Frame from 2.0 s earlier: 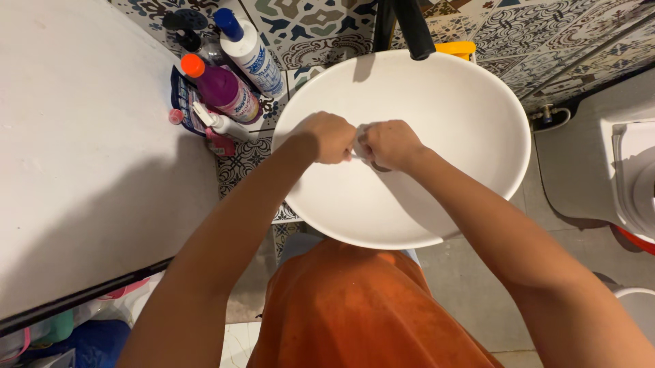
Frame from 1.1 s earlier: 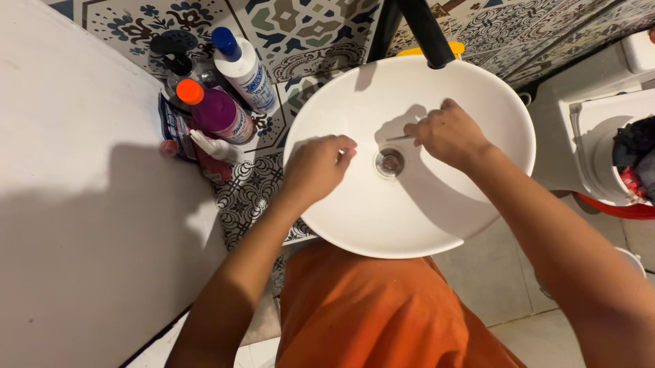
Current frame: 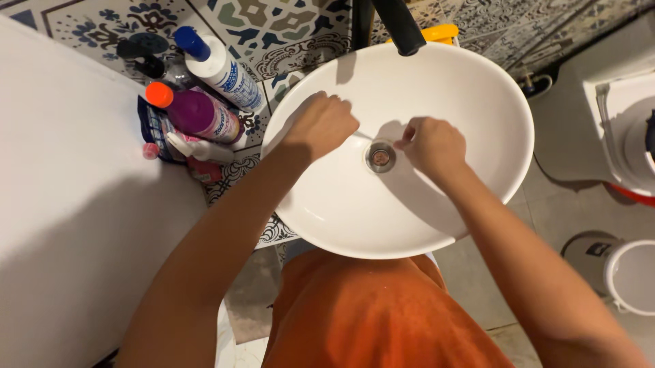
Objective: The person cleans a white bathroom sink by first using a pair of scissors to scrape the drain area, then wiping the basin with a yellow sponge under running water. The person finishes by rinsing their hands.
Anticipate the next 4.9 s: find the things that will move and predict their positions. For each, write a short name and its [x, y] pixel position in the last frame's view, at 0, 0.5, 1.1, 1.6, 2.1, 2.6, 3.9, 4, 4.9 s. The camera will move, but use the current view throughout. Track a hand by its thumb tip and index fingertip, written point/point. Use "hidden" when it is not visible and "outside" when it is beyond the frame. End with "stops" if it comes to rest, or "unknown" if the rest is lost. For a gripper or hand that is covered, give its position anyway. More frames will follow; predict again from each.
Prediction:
scissors with black and red handles: [358, 133] [366, 122] [368, 126] [371, 128] [369, 127] [353, 156] [358, 138] [357, 137] [349, 143]
left hand: [338, 126]/[337, 129] [363, 104]/[359, 107] [367, 104]/[365, 107] [369, 105]/[365, 108] [366, 104]/[363, 107] [347, 135]/[345, 137] [348, 122]/[345, 126] [344, 123]/[342, 126] [333, 129]/[336, 129]
right hand: [396, 146]/[408, 144] [376, 135]/[393, 128] [374, 133]/[383, 127] [377, 134]/[386, 132] [375, 136]/[382, 130] [359, 146]/[365, 140] [364, 145]/[372, 133] [363, 143]/[369, 133] [367, 145]/[365, 136]

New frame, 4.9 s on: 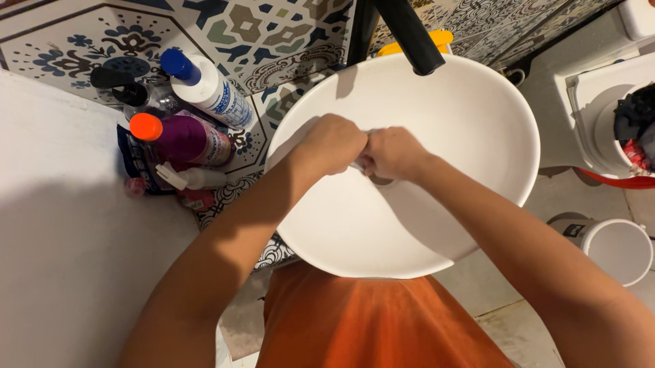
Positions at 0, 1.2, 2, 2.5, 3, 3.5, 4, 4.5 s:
scissors with black and red handles: [357, 165] [383, 129] [394, 141] [383, 160] [408, 155] [409, 137] [426, 161] [425, 160]
left hand: [339, 151]/[342, 150] [380, 137]/[374, 139] [395, 219]/[379, 215] [383, 227]/[375, 233] [383, 229]/[373, 231] [383, 230]/[373, 231] stops
right hand: [375, 165]/[372, 156] [405, 136]/[406, 145] [415, 122]/[387, 133] [405, 136]/[382, 147] [440, 138]/[410, 145] [447, 130]/[418, 129] [455, 143]/[424, 149] [450, 156]/[431, 157]

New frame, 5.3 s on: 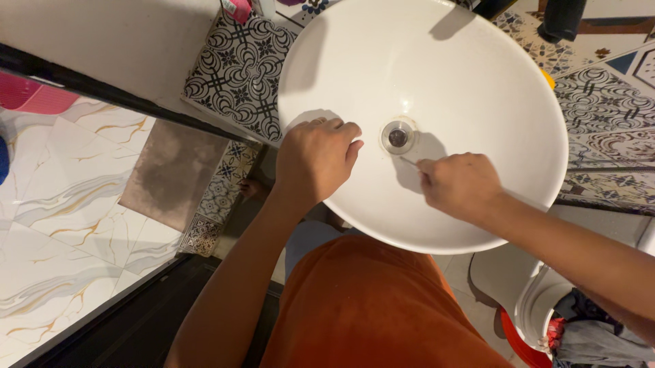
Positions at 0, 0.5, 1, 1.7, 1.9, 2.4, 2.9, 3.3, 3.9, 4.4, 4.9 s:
scissors with black and red handles: [413, 164] [399, 170] [398, 185] [383, 185] [382, 180] [411, 148] [472, 162] [495, 186] [505, 173] [468, 89] [445, 137]
left hand: [357, 144]/[351, 140] [357, 145]/[350, 142] [355, 144]/[350, 140] [355, 141]/[352, 139] [355, 146]/[352, 140] [356, 148]/[352, 143] [462, 57]/[452, 58] outside [520, 65]/[518, 81] [389, 125]/[403, 123] [407, 187]/[397, 155]
right hand: [423, 174]/[423, 173] [402, 178]/[404, 175] [392, 173]/[394, 179] [385, 175]/[387, 185] [388, 172]/[385, 174] [414, 153]/[423, 153] [463, 153]/[472, 154] [491, 178]/[491, 178] [509, 170]/[510, 162] [483, 101]/[473, 82] [462, 138]/[457, 130]

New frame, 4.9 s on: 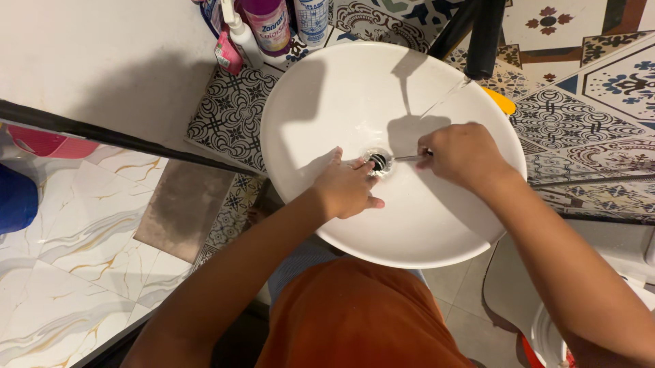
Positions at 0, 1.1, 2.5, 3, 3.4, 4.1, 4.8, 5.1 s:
scissors with black and red handles: [414, 157] [399, 151] [403, 157] [402, 171] [402, 175] [401, 183] [360, 190] [362, 185]
black faucet lever: outside outside outside outside outside [532, 23] [518, 57] [518, 57]
left hand: [383, 206]/[374, 177] [364, 184]/[376, 155] [364, 174]/[377, 156] [452, 54]/[422, 69] outside [385, 140]/[383, 130] [325, 165]/[333, 161] [325, 166]/[337, 158]
right hand: [429, 157]/[425, 150] [421, 158]/[407, 154] [418, 171]/[410, 163] [422, 169]/[419, 169] [424, 165]/[424, 163] [405, 202]/[403, 193] [361, 199]/[363, 195] [355, 192]/[356, 192]

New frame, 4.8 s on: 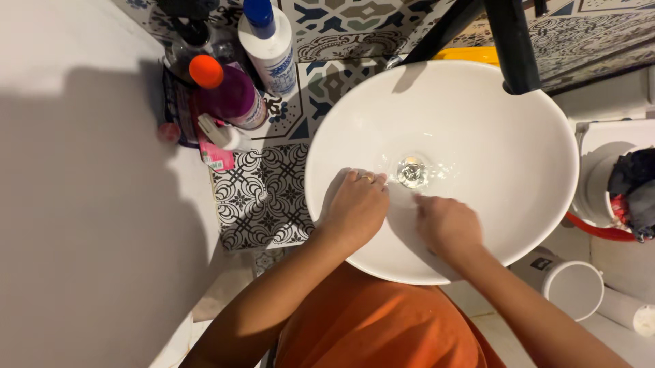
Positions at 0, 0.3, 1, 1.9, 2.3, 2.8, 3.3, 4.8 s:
scissors with black and red handles: [417, 195] [414, 189] [403, 202] [389, 204] [389, 189] [443, 117] [443, 132] [446, 132]
left hand: [378, 200]/[380, 188] [377, 199]/[380, 182] [377, 195]/[381, 174] [377, 181]/[377, 155] [376, 184]/[377, 156] [377, 181]/[378, 167] [387, 186]/[386, 180] [392, 187]/[391, 175]
right hand: [426, 206]/[419, 196] [416, 202]/[411, 197] [402, 187]/[401, 181] [388, 185]/[390, 194] [387, 167]/[393, 162] [438, 130]/[436, 134] [427, 144]/[431, 143] [428, 145]/[431, 145]

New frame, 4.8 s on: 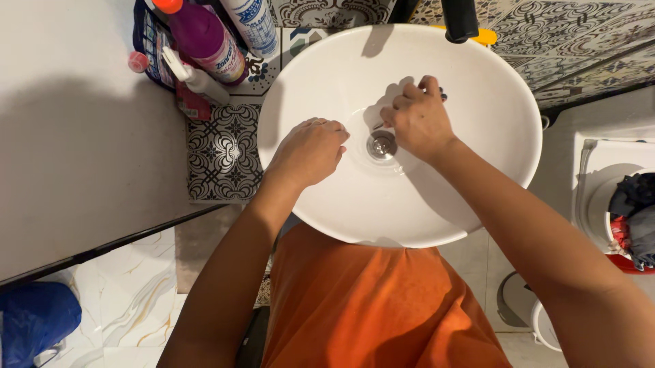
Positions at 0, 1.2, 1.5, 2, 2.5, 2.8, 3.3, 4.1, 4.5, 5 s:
scissors with black and red handles: [407, 112] [407, 93] [410, 93] [422, 104] [430, 112] [445, 139] [413, 162] [414, 136] [411, 147] [372, 127]
left hand: [341, 154]/[344, 143] [337, 151]/[338, 142] [337, 151]/[337, 143] [338, 150]/[336, 145] [337, 150]/[336, 146] [338, 150]/[334, 148] [339, 153]/[336, 152] [337, 155]/[335, 152] [339, 155]/[337, 151] [356, 154]/[346, 141]
right hand: [389, 124]/[391, 124] [392, 112]/[396, 115] [390, 114]/[395, 116] [407, 120]/[410, 123] [414, 133]/[415, 133] [415, 153]/[417, 153] [381, 168]/[390, 169] [380, 152]/[387, 149] [378, 147]/[382, 146] [368, 112]/[372, 106]

